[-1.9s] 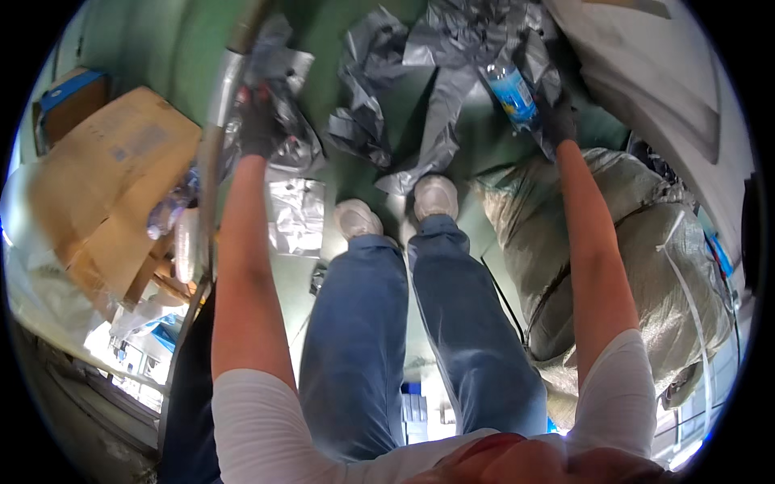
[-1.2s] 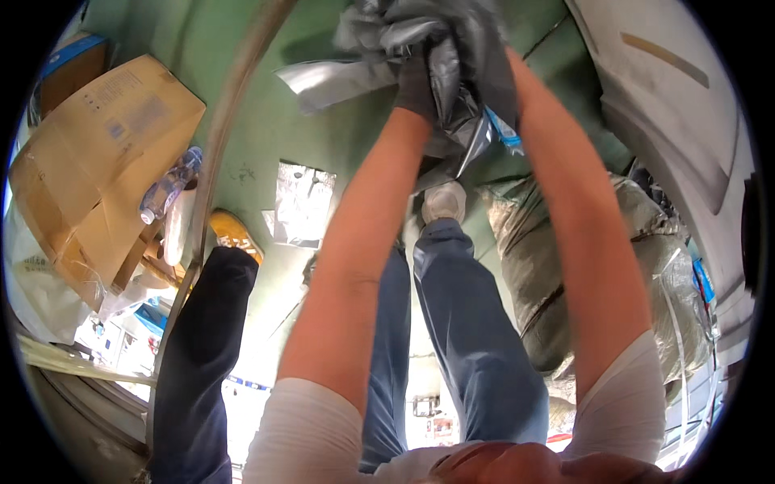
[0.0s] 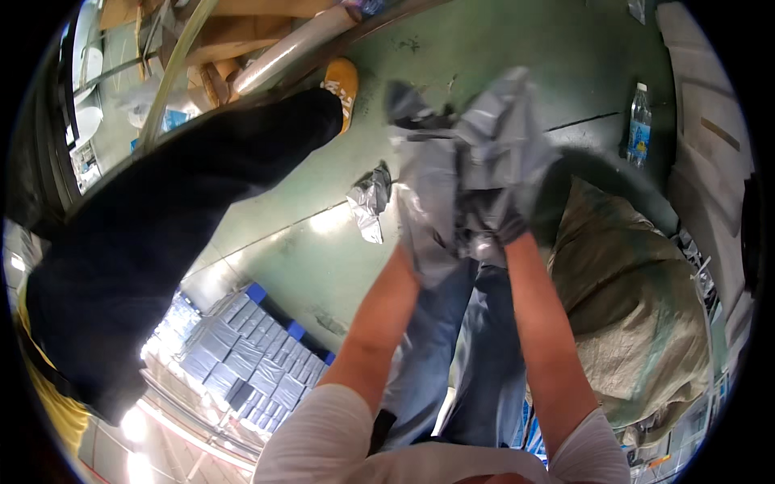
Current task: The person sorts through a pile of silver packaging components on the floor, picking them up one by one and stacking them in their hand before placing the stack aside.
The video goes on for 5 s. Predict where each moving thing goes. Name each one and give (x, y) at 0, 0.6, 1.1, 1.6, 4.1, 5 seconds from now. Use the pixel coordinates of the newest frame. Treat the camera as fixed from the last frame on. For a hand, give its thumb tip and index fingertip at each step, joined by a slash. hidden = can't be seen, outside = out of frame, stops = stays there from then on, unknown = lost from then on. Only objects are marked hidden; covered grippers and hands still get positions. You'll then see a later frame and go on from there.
bunch of crumpled silver bags: (466, 169) (393, 211) (318, 250) (374, 386) (701, 363) hidden
small silver foil scrap: hidden (424, 331) (439, 321) (415, 363) hidden hidden
left hand: (449, 204)/(441, 187) (385, 208)/(377, 187) (337, 274)/(336, 257) (371, 406)/(383, 390) (689, 382)/(684, 373) unknown
right hand: (464, 185)/(477, 152) (499, 339)/(500, 331) (442, 320)/(442, 321) (391, 388)/(403, 377) unknown

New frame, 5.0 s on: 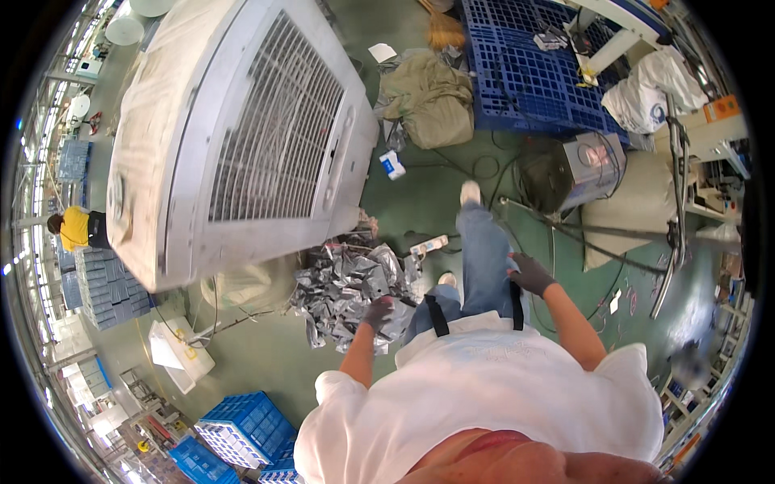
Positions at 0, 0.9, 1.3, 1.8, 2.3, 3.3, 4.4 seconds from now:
empty olive woven sack: (426, 99) (426, 99) (418, 88) (429, 75) (439, 40) (440, 56) outside
left hand: (388, 309)/(388, 303) (418, 168)/(417, 171) (438, 167)/(438, 169) (413, 82)/(418, 86) (383, 74)/(382, 81) (411, 93)/(397, 101) (385, 11)/(376, 15)
right hand: (508, 273)/(510, 258) (452, 121)/(455, 124) (422, 107)/(423, 104) (503, 97)/(508, 93) (565, 43)/(563, 49) (551, 54)/(549, 56) (571, 15)/(563, 11)

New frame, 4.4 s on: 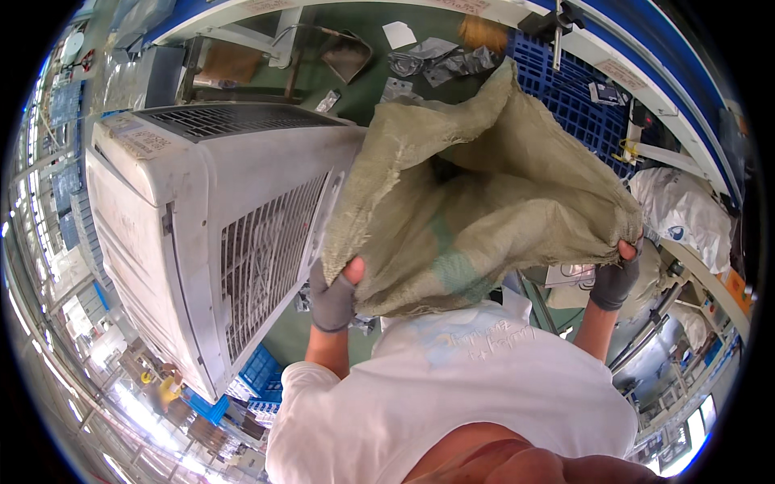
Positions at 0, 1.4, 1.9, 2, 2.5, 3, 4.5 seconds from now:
empty olive woven sack: (472, 206) (670, 206) (636, 213) (618, 198) (564, 148) (556, 137) (556, 137)
bunch of crumpled silver bags: (430, 67) (430, 67) (430, 67) (430, 67) (430, 67) (430, 67) (438, 92)
left hand: (363, 264)/(357, 233) (693, 266)/(689, 190) (580, 227)/(589, 201) (578, 222)/(584, 198) (516, 216)/(520, 191) (413, 206)/(405, 193) (428, 100)/(433, 101)

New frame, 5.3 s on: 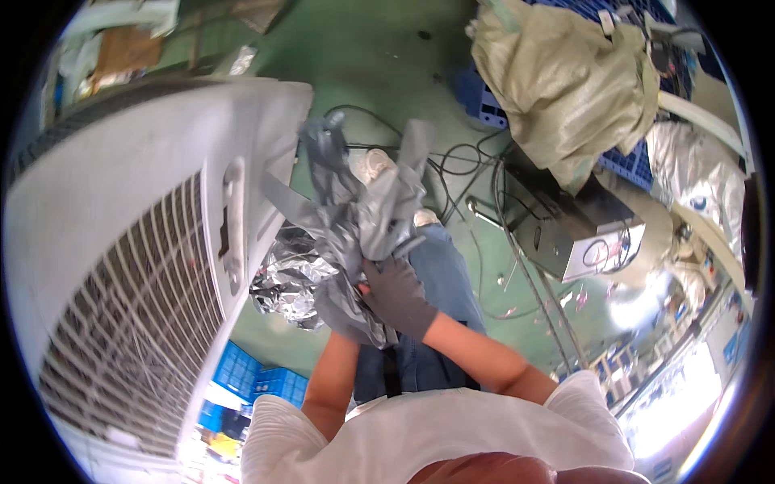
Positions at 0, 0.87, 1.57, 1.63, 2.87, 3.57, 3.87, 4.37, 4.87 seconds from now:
bunch of crumpled silver bags: (357, 230) (354, 352) hidden hidden hidden hidden hidden hidden hidden
stack of flat silver bags: hidden hidden hidden hidden hidden (280, 370) (258, 368) (261, 354) (279, 344)
silver plastic bag: hidden hidden hidden hidden hidden hidden hidden (309, 334) (373, 335)
left hand: (354, 260)/(369, 246) (352, 351)/(357, 345) (388, 392)/(390, 387) (383, 393)/(384, 389) (303, 366)/(302, 363) (268, 371)/(264, 366) (240, 380)/(239, 377) (249, 365)/(248, 361) (268, 349)/(271, 346)
right hand: (361, 289)/(371, 262) (368, 367)/(361, 354) (401, 380)/(397, 365) (394, 379)/(392, 368) (344, 293)/(350, 288) (285, 377)/(278, 372) (300, 314)/(303, 306) (317, 336)/(318, 328) (328, 290)/(338, 276)

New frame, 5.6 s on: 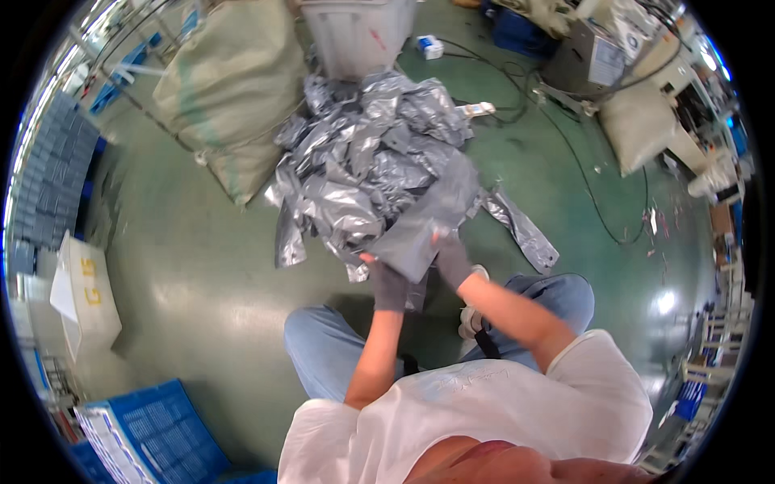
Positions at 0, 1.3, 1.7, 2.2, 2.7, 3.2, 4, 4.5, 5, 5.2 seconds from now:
stack of flat silver bags: (406, 272) (274, 320) (254, 329) (268, 284) (273, 289) (277, 308) (293, 349) (267, 362) (237, 345) (245, 370)
silver plastic bag: hidden (330, 195) (306, 155) (279, 199) (277, 259) (278, 306) hidden hidden hidden hidden
silver plastic bag: (289, 234) (289, 234) (289, 234) (289, 234) (289, 234) (289, 234) (289, 234) (243, 301) (228, 332) hidden
left hand: (366, 253)/(395, 236) (240, 343)/(242, 336) (236, 337)/(236, 334) (246, 290)/(247, 286) (246, 308)/(248, 297) (269, 313)/(268, 307) (277, 368)/(278, 362) (245, 369)/(255, 360) (219, 392)/(222, 386) (225, 417)/(232, 409)
right hand: (430, 238)/(426, 234) (312, 228)/(303, 213) (317, 179)/(314, 175) (293, 214)/(284, 206) (300, 286)/(271, 313) (280, 298)/(271, 292) (278, 281)/(274, 271) (269, 323)/(258, 320) (284, 263)/(277, 258) (297, 235)/(298, 234)

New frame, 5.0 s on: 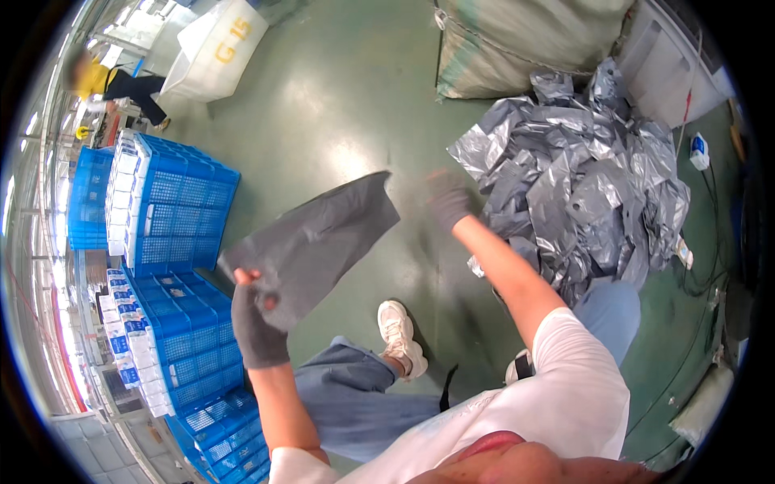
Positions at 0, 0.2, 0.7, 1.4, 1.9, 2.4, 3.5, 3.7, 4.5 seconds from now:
stack of flat silver bags: (312, 246) (296, 275) (284, 312) (351, 263) (392, 265) (394, 238) (420, 249) (409, 244) (388, 223)
silver plastic bag: (484, 139) (477, 142) (411, 252) (382, 236) (492, 305) hidden hidden hidden hidden
silver plastic bag: hidden hidden hidden hidden (577, 194) hidden (653, 374) hidden hidden
silver plastic bag: hidden hidden hidden hidden hidden hidden (647, 256) (613, 370) (569, 447)
silver plastic bag: hidden hidden hidden hidden hidden hidden (676, 210) (676, 210) (654, 368)
left hand: (248, 277)/(257, 270) (231, 300)/(246, 298) (237, 311)/(249, 300) (328, 285)/(338, 282) (340, 257)/(349, 258) (361, 228)/(374, 228) (362, 231)/(368, 231) (337, 239)/(343, 232) (327, 209)/(333, 204)
right hand: (433, 190)/(432, 178) (466, 174)/(468, 174) (433, 240)/(446, 217) (365, 295)/(358, 286) (566, 219)/(572, 198) unknown

